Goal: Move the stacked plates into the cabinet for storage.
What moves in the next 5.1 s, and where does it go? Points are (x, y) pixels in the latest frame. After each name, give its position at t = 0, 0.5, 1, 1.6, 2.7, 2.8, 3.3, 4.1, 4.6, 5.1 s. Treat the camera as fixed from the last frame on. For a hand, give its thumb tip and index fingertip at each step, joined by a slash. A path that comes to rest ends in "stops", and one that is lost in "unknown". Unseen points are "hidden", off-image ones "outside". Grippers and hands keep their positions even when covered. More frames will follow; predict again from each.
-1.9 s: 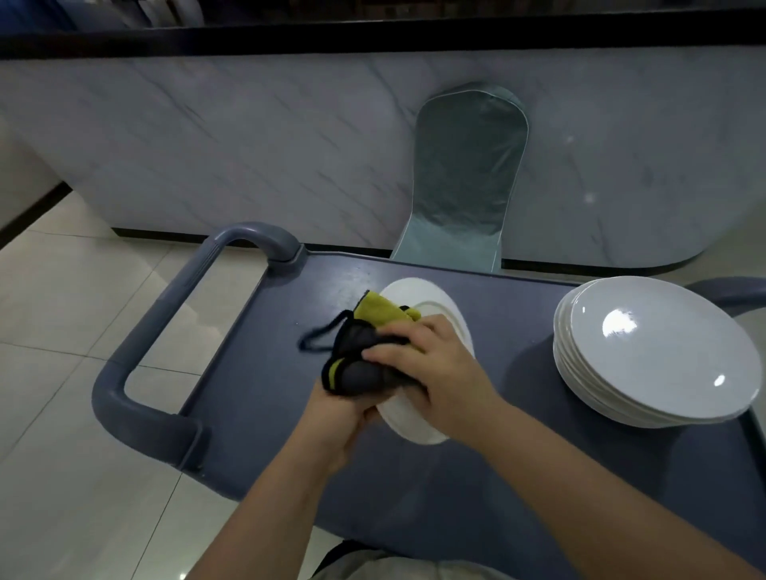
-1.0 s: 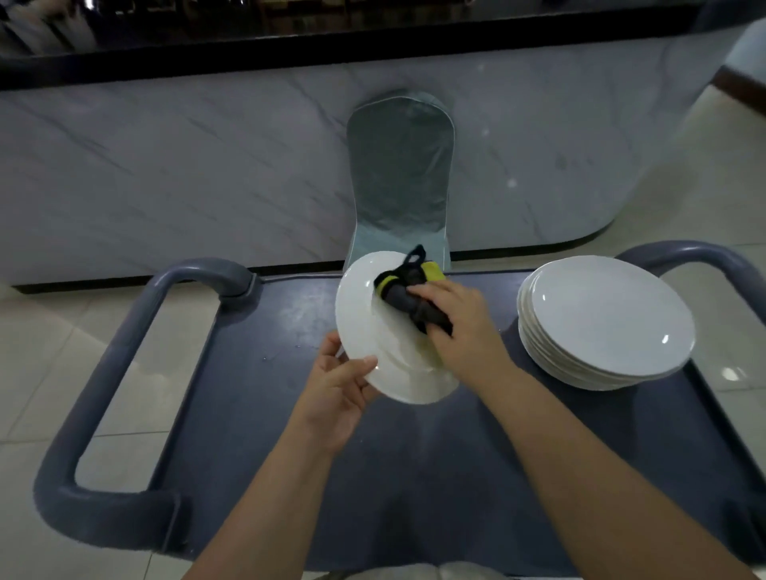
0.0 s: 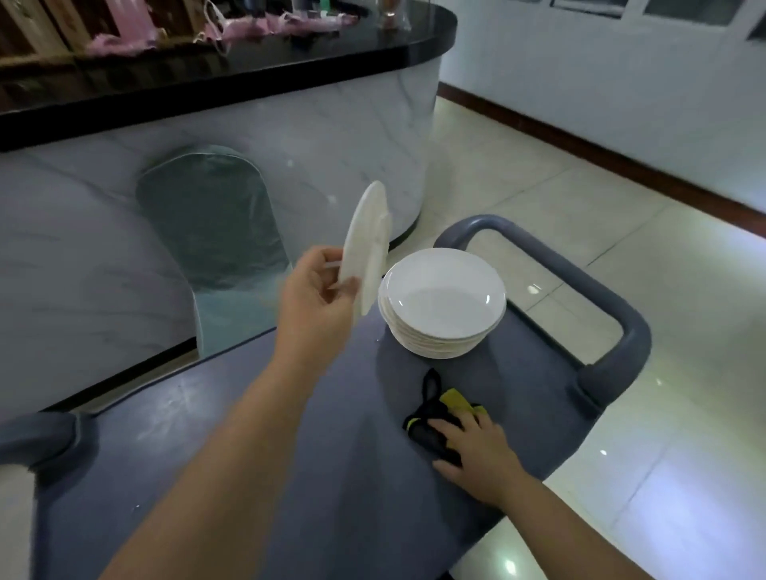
white plate: (366, 249) (453, 281) (450, 288) (446, 288) (453, 268) (432, 285) outside hidden hidden hidden
yellow and black cloth: (442, 420) (457, 432) (457, 432) (457, 432) (457, 432) (457, 432) hidden hidden hidden hidden
stack of white plates: (443, 298) (443, 298) (452, 293) (450, 294) (457, 272) (437, 288) outside hidden hidden hidden
left hand: (352, 275)/(353, 262) (430, 342)/(461, 312) (396, 280)/(385, 280) (410, 289)/(400, 291) (412, 278)/(404, 282) (389, 299)/(383, 301) outside unknown
right hand: (436, 456)/(432, 413) (542, 327)/(538, 313) (502, 298)/(504, 283) (487, 294)/(484, 295) (500, 260)/(490, 257) (481, 271)/(470, 265) (229, 525)/(214, 525) unknown

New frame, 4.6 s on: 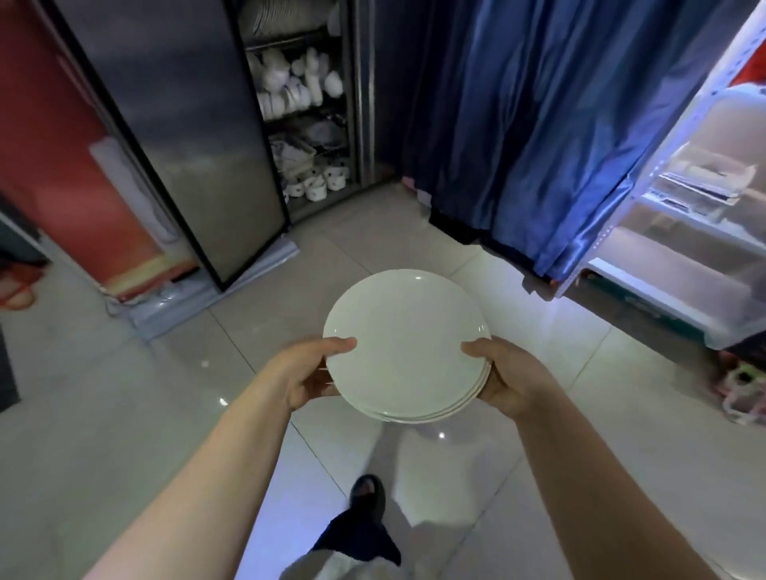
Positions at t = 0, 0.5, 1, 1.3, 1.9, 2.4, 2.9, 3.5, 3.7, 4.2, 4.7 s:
white plate: (407, 342) (380, 141) (361, 51) (337, 26) outside outside outside (311, 6) stops
stack of white plates: (408, 348) (379, 139) (361, 49) (337, 24) outside outside outside (315, 1) stops
left hand: (358, 346)/(354, 348) (350, 151)/(347, 156) (339, 66)/(336, 73) (320, 39)/(317, 46) (299, 11)/(300, 20) (298, 19)/(303, 25) (307, 5)/(310, 21) (300, 28)/(301, 28) (299, 29)/(299, 32) (298, 24)/(296, 26) (278, 43)/(273, 45)
right hand: (460, 349)/(449, 338) (416, 156)/(413, 159) (383, 67)/(385, 74) (357, 39)/(358, 49) (330, 7)/(332, 7) (325, 0)/outside (326, 6)/(336, 2) (320, 17)/(337, 8) (318, 17)/(338, 6) (322, 20)/(323, 4) (286, 38)/(277, 36)

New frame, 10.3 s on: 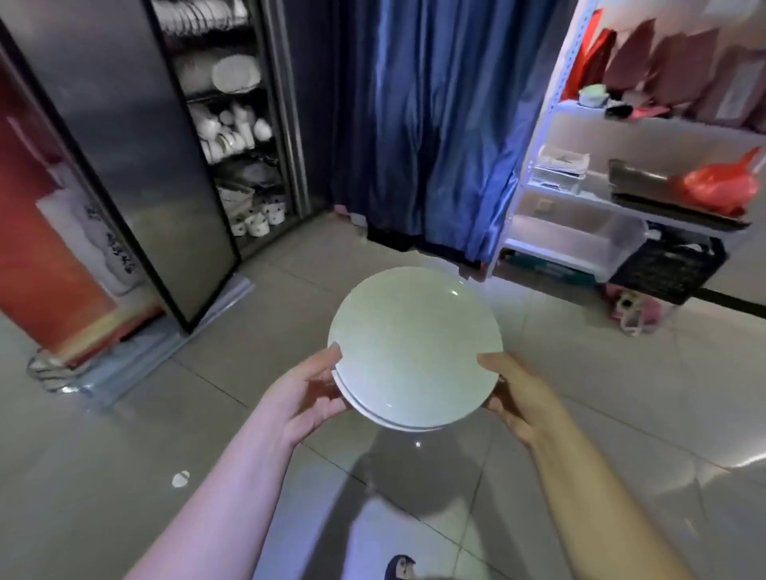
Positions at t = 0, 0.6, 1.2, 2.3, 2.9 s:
stack of white plates: (415, 348) (297, 142) (274, 81) (229, 56) (226, 65)
left hand: (344, 353)/(359, 351) (262, 156)/(269, 165) (250, 93)/(254, 101) (211, 70)/(214, 75) (212, 80)/(210, 84)
right hand: (476, 360)/(469, 351) (336, 160)/(333, 163) (299, 95)/(298, 98) (242, 67)/(245, 66) (234, 73)/(247, 72)

